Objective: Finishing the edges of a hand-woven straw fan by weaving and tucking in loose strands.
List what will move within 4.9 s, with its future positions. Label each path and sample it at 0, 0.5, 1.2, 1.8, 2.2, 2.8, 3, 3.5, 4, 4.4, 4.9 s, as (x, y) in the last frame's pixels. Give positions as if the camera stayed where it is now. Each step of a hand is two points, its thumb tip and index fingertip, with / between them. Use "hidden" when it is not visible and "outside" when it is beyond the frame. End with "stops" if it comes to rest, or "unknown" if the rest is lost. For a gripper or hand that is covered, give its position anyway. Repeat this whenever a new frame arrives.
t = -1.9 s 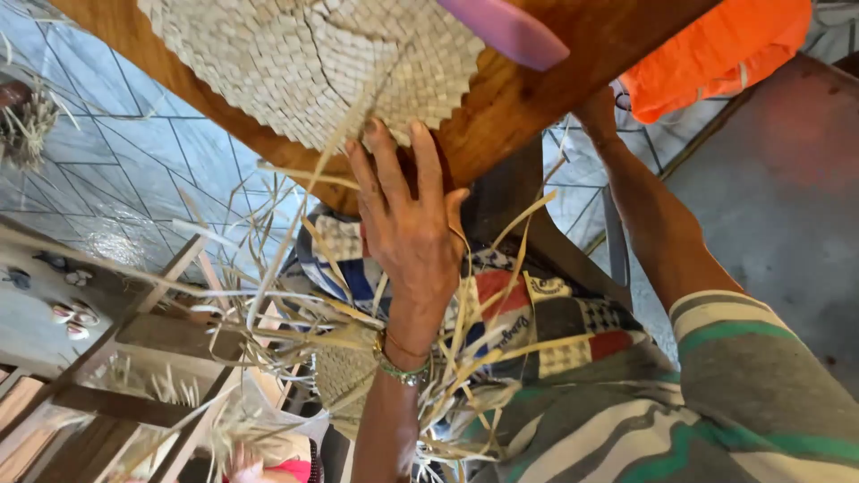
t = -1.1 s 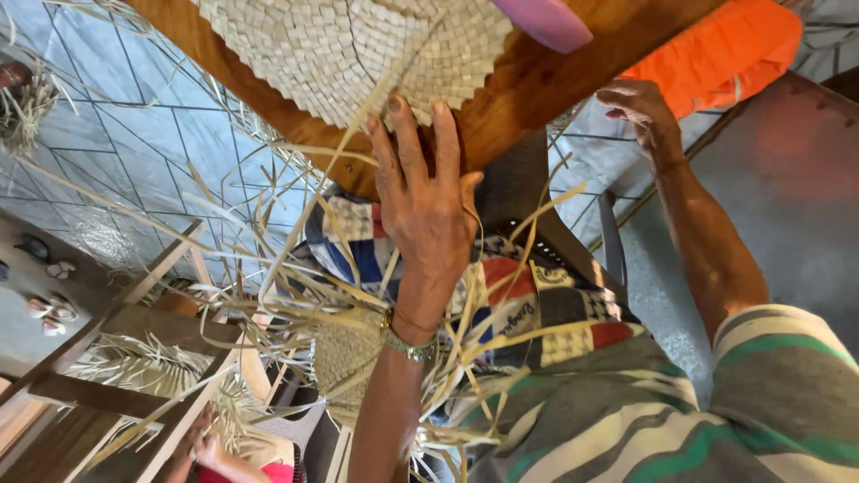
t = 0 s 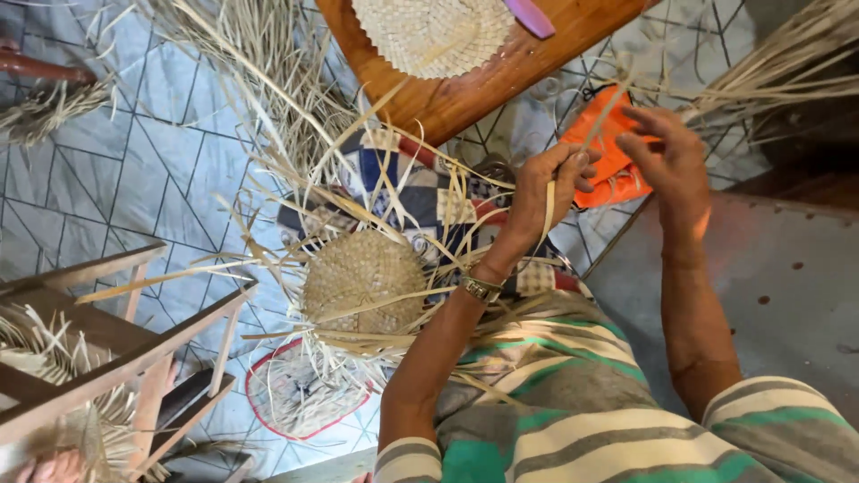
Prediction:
purple-handled knife: (521, 9) (521, 9) (521, 9) (521, 9) (521, 9) outside (534, 1) (454, 146) (446, 74) (476, 42) (394, 96)
single straw strip: (591, 134) (556, 174) (598, 129) (617, 51) (598, 41) (427, 104) (422, 102) (457, 119) (426, 145) (401, 176) (285, 332)
left hand: (585, 155)/(599, 157) (561, 175)/(572, 176) (555, 198)/(555, 217) (487, 218)/(513, 164) (512, 151)/(527, 163) (431, 160)/(444, 160) (430, 152)/(439, 147) (449, 144)/(462, 146) (397, 226)/(402, 247) (350, 337)/(352, 361) (300, 381)/(311, 375)
right hand: (627, 135)/(628, 110) (573, 183)/(558, 164) (650, 46)/(645, 56) outside outside outside (538, 4)/outside (444, 150)/(466, 162) (451, 77)/(472, 101) (452, 9)/(478, 39) (382, 80)/(374, 51)

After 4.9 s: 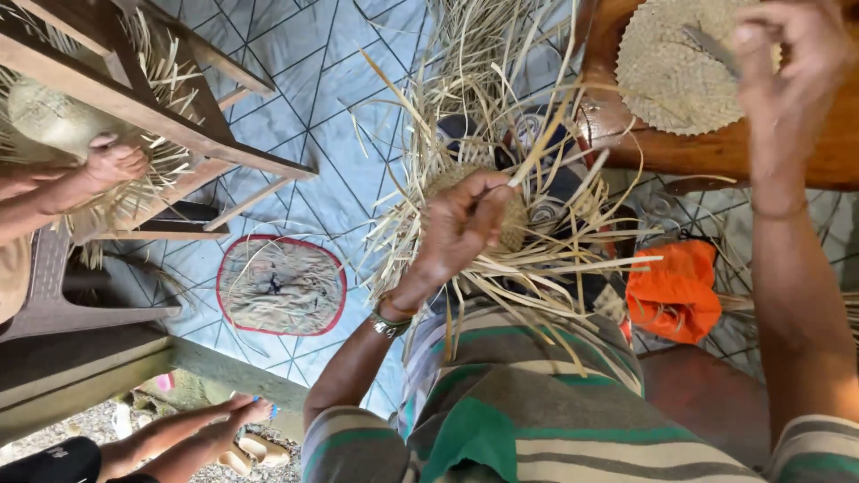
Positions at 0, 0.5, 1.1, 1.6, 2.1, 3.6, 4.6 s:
unfinished woven straw fan: (481, 208) (481, 208) (481, 208) (469, 216) (467, 205) (471, 203) (464, 222)
purple-handled knife: (732, 60) (654, 124) hidden hidden hidden hidden hidden
single straw strip: (540, 148) (430, 186) (397, 228) (418, 214) hidden hidden hidden
left hand: (503, 195)/(519, 196) (368, 224)/(376, 229) (366, 248)/(368, 245) (405, 217)/(404, 238) (418, 214)/(379, 192) (408, 215)/(413, 222) (415, 243)/(422, 239)
right hand: (730, 46)/(722, 30) (483, 178)/(482, 171) (424, 209)/(431, 209) (427, 208)/(430, 204) (425, 204)/(429, 204) (420, 222)/(419, 221) (428, 216)/(417, 221)

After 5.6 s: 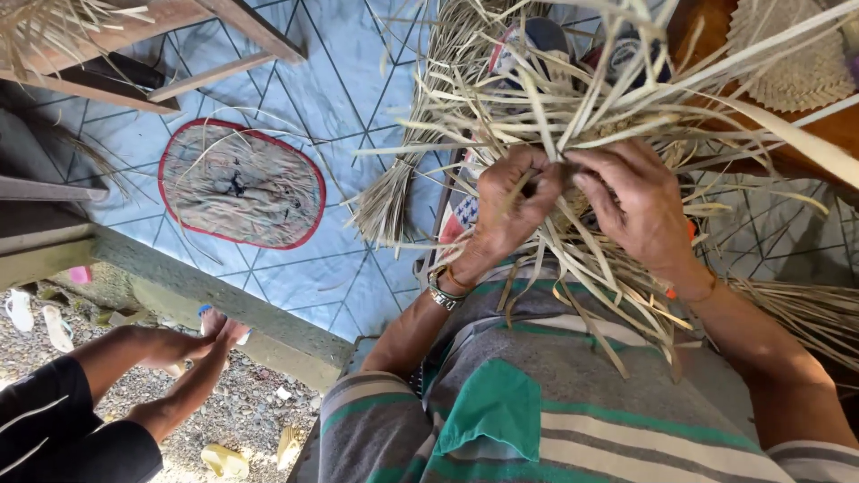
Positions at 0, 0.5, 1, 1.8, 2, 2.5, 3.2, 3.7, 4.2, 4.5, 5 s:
unfinished woven straw fan: (597, 148) (594, 151) (579, 147) (572, 153) (572, 152) (577, 148) (573, 145) (579, 148) (577, 148) (572, 159) (579, 154)
left hand: (554, 165)/(552, 176) (549, 172)/(552, 181) (543, 149)/(551, 161) (527, 165)/(516, 167) (513, 168)/(508, 176) (517, 165)/(526, 175) (529, 173)/(538, 179) (537, 167)/(541, 178) (531, 166)/(531, 177) (537, 170)/(537, 176) (534, 179)/(541, 173)
right hand: (579, 176)/(569, 164) (570, 195)/(567, 190) (535, 216)/(549, 168) (536, 217)/(529, 183) (533, 221)/(526, 185) (559, 179)/(547, 160) (543, 196)/(539, 198) (572, 185)/(567, 185) (562, 177)/(563, 177) (559, 149)/(576, 160) (540, 146)/(557, 156)

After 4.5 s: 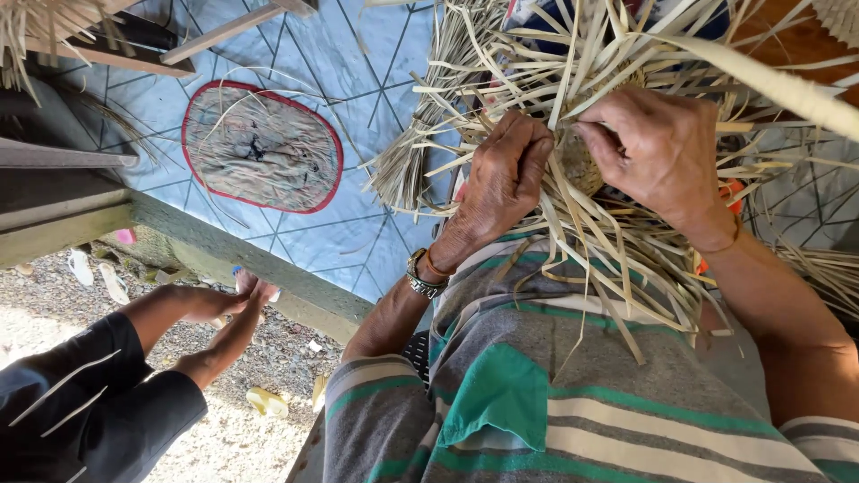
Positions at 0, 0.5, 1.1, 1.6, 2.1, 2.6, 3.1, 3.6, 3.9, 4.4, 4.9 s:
unfinished woven straw fan: (591, 127) (597, 122) (571, 106) (563, 97) (566, 98) (563, 94) stops
left hand: (547, 141)/(548, 148) (545, 151)/(554, 144) (496, 125)/(496, 140) (490, 129)/(482, 127) (491, 124)/(486, 116) (483, 121)/(481, 110) (485, 121)/(482, 127) (484, 127)/(484, 128) (483, 119)/(481, 121) (478, 125)/(488, 127) (485, 109)/(492, 118)
right hand: (577, 114)/(597, 127) (551, 114)/(571, 126) (520, 129)/(510, 119) (508, 117)/(496, 104) (501, 112)/(489, 101) (497, 126)/(506, 117) (502, 105)/(505, 102) (497, 119)/(495, 113) (496, 108)/(487, 95) (500, 109)/(494, 113) (510, 109)/(508, 105)

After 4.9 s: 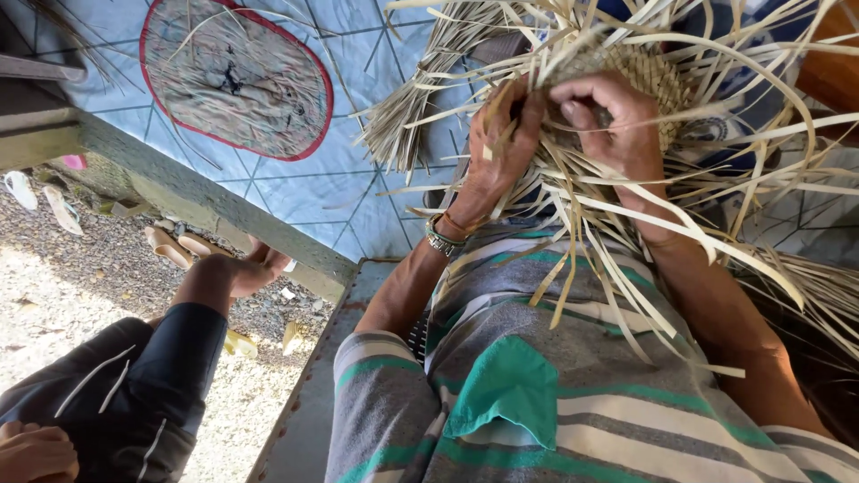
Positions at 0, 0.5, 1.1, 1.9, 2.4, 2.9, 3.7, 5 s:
unfinished woven straw fan: (624, 94) (621, 97) (618, 110) (621, 105) (638, 117) (768, 197) (744, 226) (740, 210)
left hand: (533, 97)/(536, 107) (513, 101)/(526, 104) (460, 121)/(477, 136) (526, 110)/(528, 96) (586, 119)/(596, 119) (796, 290)/(853, 273) (745, 381)/(771, 312) (684, 294)/(706, 287)
right hand: (563, 103)/(558, 95) (541, 108)/(543, 105) (543, 126)/(535, 119) (543, 135)/(553, 106) (612, 128)/(639, 101) outside outside/(844, 411) outside

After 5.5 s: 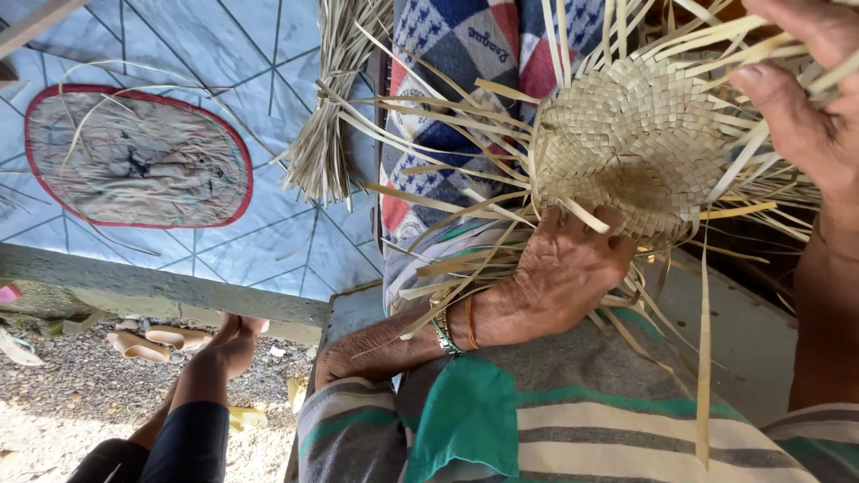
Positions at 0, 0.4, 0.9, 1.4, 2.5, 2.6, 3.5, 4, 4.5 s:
unfinished woven straw fan: (628, 148) (631, 147) (584, 83) (551, 55) (540, 67) (530, 71) (508, 81) (484, 73) (464, 78)
left hand: (590, 251)/(606, 246) (595, 234)/(604, 229) (498, 149)/(499, 146) (432, 122)/(435, 126) (447, 88)/(450, 73) (435, 90)/(443, 66) (422, 109)/(430, 106) (393, 94)/(396, 111) (388, 107)/(392, 117)

